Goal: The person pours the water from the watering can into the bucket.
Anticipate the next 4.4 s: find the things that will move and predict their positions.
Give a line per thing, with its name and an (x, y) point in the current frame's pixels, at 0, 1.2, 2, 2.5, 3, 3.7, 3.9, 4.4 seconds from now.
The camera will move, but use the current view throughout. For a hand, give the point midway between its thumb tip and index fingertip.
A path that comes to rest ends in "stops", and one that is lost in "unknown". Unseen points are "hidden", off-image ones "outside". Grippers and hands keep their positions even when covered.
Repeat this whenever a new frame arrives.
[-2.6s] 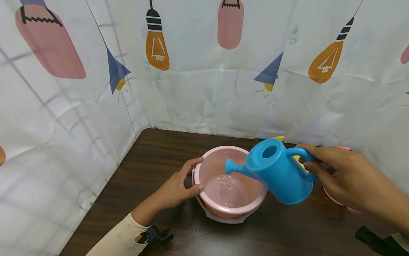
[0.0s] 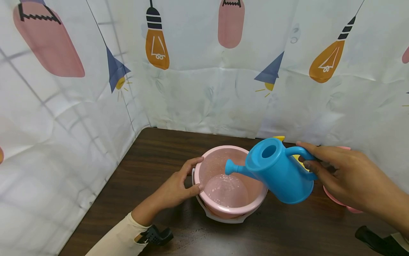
right hand: (302, 158) (301, 157) (295, 153) (297, 155) (296, 154) (294, 151) stops

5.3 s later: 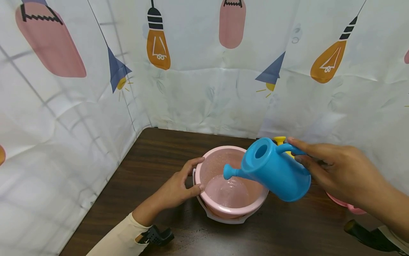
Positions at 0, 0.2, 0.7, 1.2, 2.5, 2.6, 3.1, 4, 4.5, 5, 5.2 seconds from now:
blue watering can: (276, 170) (275, 170) (273, 170) (272, 170) (267, 170) (267, 170) (266, 170) (263, 170) stops
right hand: (292, 151) (289, 152) (283, 150) (281, 149) (273, 149) (272, 149) (268, 150) (262, 150) (260, 149) stops

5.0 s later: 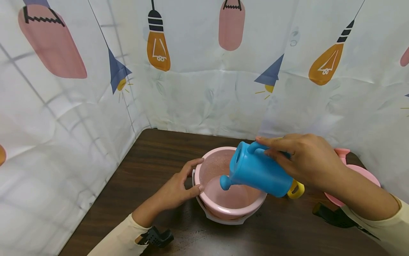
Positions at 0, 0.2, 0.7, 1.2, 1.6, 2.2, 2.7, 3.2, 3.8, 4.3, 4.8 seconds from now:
blue watering can: (261, 170) (261, 170) (261, 170) (265, 170) (269, 170) (280, 171) (288, 174) (304, 170) (321, 165) (334, 163) (342, 161)
right hand: (258, 150) (258, 149) (258, 149) (266, 150) (279, 150) (301, 159) (320, 173) (337, 175) (352, 176) (365, 177) (369, 178)

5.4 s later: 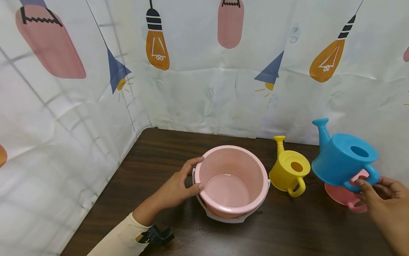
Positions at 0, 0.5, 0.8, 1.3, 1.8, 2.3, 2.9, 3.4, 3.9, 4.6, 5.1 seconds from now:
blue watering can: (342, 161) (336, 163) (332, 167) (327, 170) (323, 173) stops
pink watering can: (346, 194) (346, 194) (346, 194) (346, 194) (346, 194) (346, 194) (346, 194) (359, 183) stops
right hand: (362, 180) (351, 183) (349, 187) (340, 189) (334, 191) (330, 192) (331, 195) (350, 198) (373, 203) (377, 203) (373, 204)

